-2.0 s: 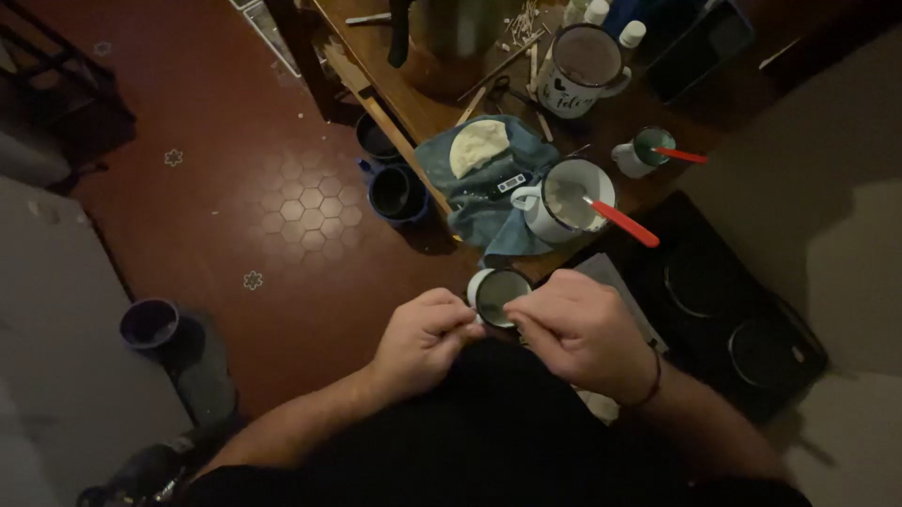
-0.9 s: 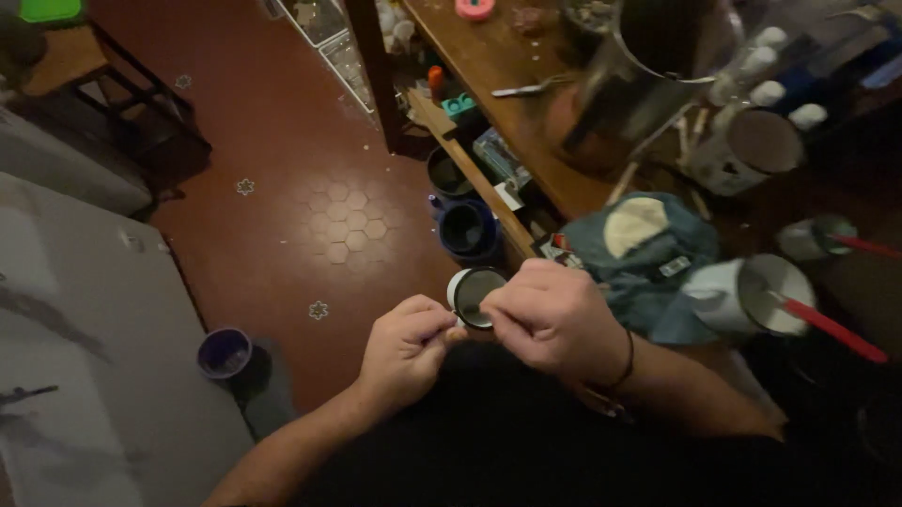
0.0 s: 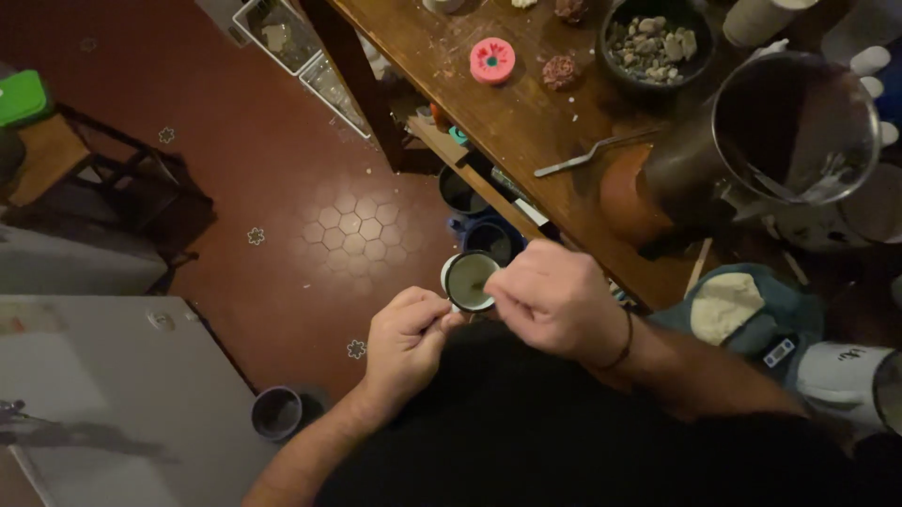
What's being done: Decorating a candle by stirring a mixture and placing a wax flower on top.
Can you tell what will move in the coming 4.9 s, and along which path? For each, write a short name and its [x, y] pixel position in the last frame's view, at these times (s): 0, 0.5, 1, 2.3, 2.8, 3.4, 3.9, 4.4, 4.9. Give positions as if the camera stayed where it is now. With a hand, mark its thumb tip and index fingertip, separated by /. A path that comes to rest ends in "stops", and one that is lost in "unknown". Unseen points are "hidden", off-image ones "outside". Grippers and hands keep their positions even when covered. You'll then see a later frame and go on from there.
small white enamel mug: [471, 282] [468, 175] [446, 91] outside [573, 7] outside stops
metal spoon: [483, 287] [480, 152] [434, 75] outside outside outside outside outside outside
left hand: [462, 311]/[457, 318] [451, 200]/[446, 203] [420, 107]/[418, 113] [537, 12]/[536, 20] [540, 23]/[543, 27] [544, 15]/[541, 17] stops
right hand: [488, 288]/[490, 292] [485, 158]/[485, 166] [436, 77]/[443, 66] outside outside outside outside outside outside

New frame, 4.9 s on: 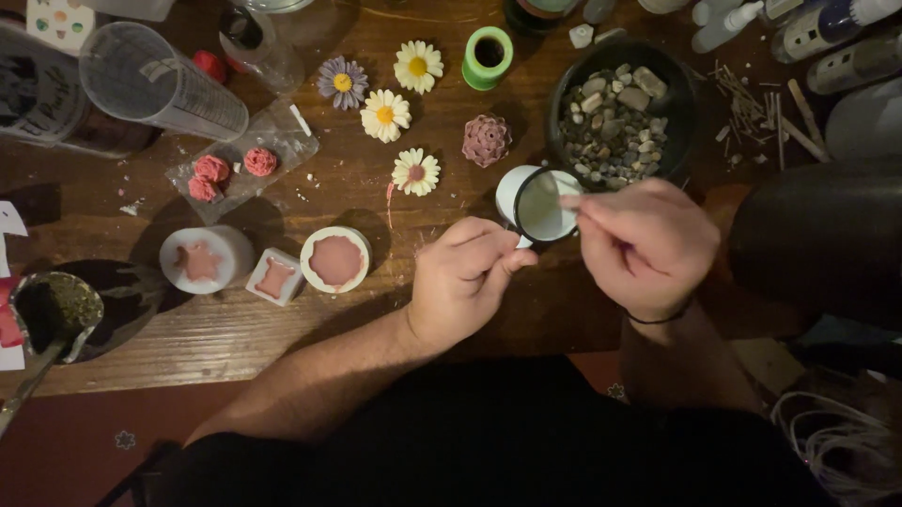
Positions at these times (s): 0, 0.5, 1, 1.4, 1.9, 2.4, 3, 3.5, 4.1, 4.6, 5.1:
right hand: [575, 203]/[575, 203] [599, 195]/[594, 195] [590, 193]/[583, 202] [582, 217]/[561, 201] [611, 191]/[600, 199] [577, 224]/[571, 221] [607, 200]/[602, 199] [601, 205]/[594, 204] [585, 216]/[581, 212] [590, 220]/[583, 218] [606, 226]/[602, 223]

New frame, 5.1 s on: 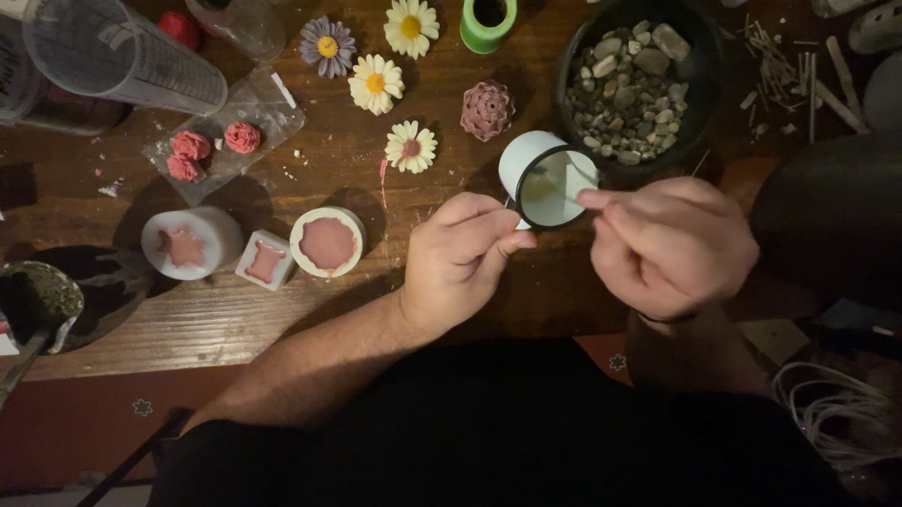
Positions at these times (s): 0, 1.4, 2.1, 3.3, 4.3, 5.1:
small white enamel mug: [548, 180] [549, 180] [534, 166] [540, 174] [597, 267] [590, 275]
metal spoon: [578, 196] [579, 192] [591, 166] [571, 192] [612, 265] [612, 265]
left hand: [525, 236]/[521, 227] [524, 235]/[524, 231] [518, 222]/[512, 218] [521, 230]/[514, 228] [567, 291]/[565, 287] [405, 282]/[421, 268]
right hand: [616, 208]/[612, 206] [623, 180]/[621, 188] [674, 166]/[638, 210] [611, 196]/[606, 212] [694, 276]/[699, 276] [720, 304]/[695, 299]

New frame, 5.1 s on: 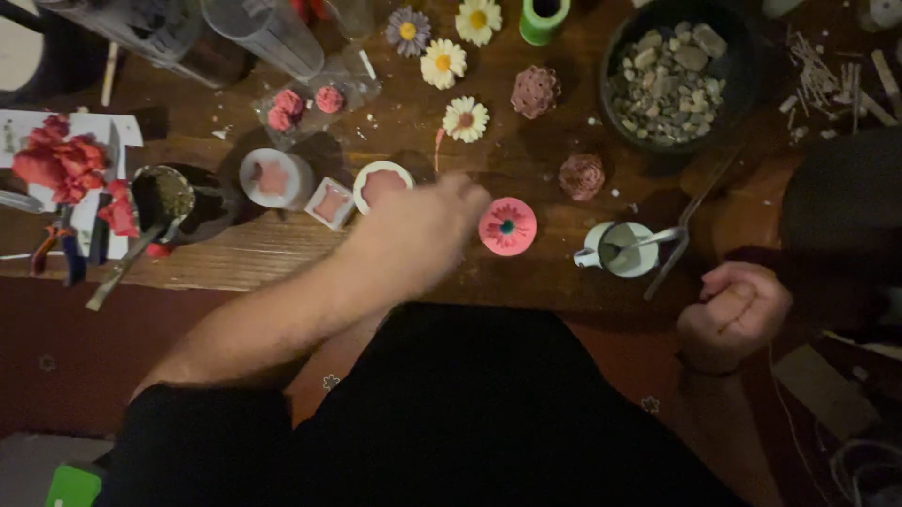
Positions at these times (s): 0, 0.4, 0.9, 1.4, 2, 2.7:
white wax daisy with pink center: [465, 120] [465, 120] [477, 119] [478, 121] [467, 148] [463, 144]
left hand: [448, 223]/[463, 214] [488, 162]/[453, 126] [487, 149]/[454, 115] [463, 130]/[460, 108] [443, 165]/[472, 109] [473, 20]/[481, 3]
right hand: [747, 285]/[723, 282] [733, 281]/[724, 268] [733, 281]/[730, 268] [731, 281]/[728, 268] [721, 285]/[718, 269] [729, 283]/[718, 270]

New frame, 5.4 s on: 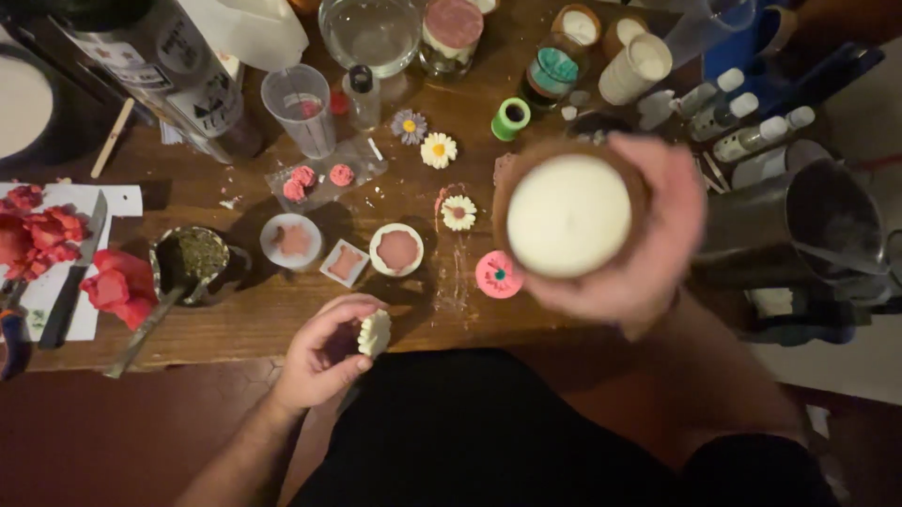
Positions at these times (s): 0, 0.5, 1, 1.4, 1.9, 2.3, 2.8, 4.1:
cream wax daisy with yellow center: [374, 334] [377, 330] [375, 333] [373, 335] [373, 336] [416, 304] [456, 267] [478, 265]
white candle in a wooden bowl: [569, 214] [643, 491] [636, 489] [632, 493] [541, 306] [497, 270] stops
left hand: [367, 363]/[373, 311] [370, 360]/[374, 309] [368, 362]/[374, 312] [374, 364]/[375, 314] [367, 368]/[372, 316] [423, 331]/[417, 264] [462, 298]/[456, 221] [471, 290]/[489, 222]
right hand: [537, 216]/[594, 171] [771, 452]/[756, 434] [754, 408]/[776, 396] [684, 366]/[701, 347] [519, 358]/[580, 244] [484, 318]/[541, 213] [482, 318]/[527, 215] [489, 323]/[531, 214]

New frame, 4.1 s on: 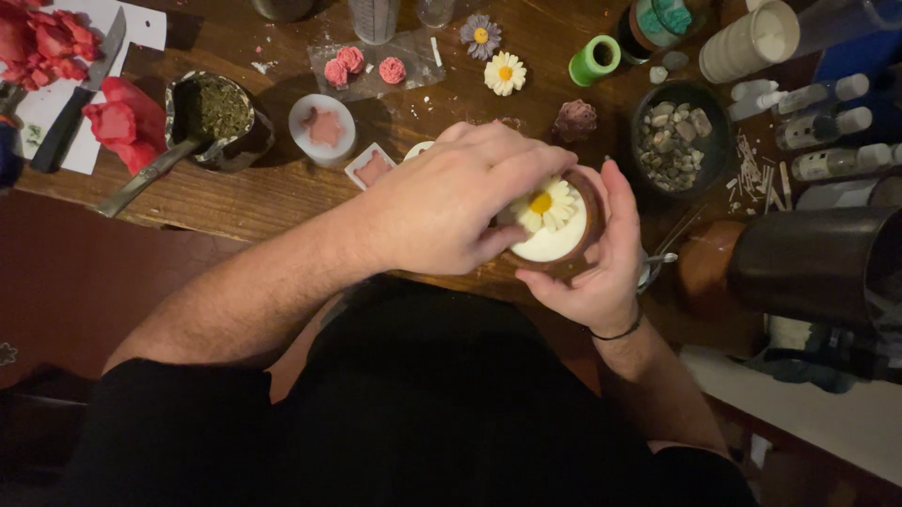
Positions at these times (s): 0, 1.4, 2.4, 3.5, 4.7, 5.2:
cream wax daisy with yellow center: [543, 204] [549, 201] [528, 190] [559, 203] [696, 299] [661, 303]
white candle in a wooden bowl: [550, 220] [550, 214] [530, 199] [534, 205] [596, 169] hidden
left hand: [519, 231]/[569, 159] [521, 226]/[568, 161] [523, 256]/[514, 142] [532, 249]/[536, 154] [580, 235]/[587, 81] unknown
right hand: [522, 272]/[609, 167] [519, 265]/[606, 166] [535, 259]/[631, 157] [528, 225]/[616, 145] [672, 315]/[764, 296] [649, 310]/[692, 295]

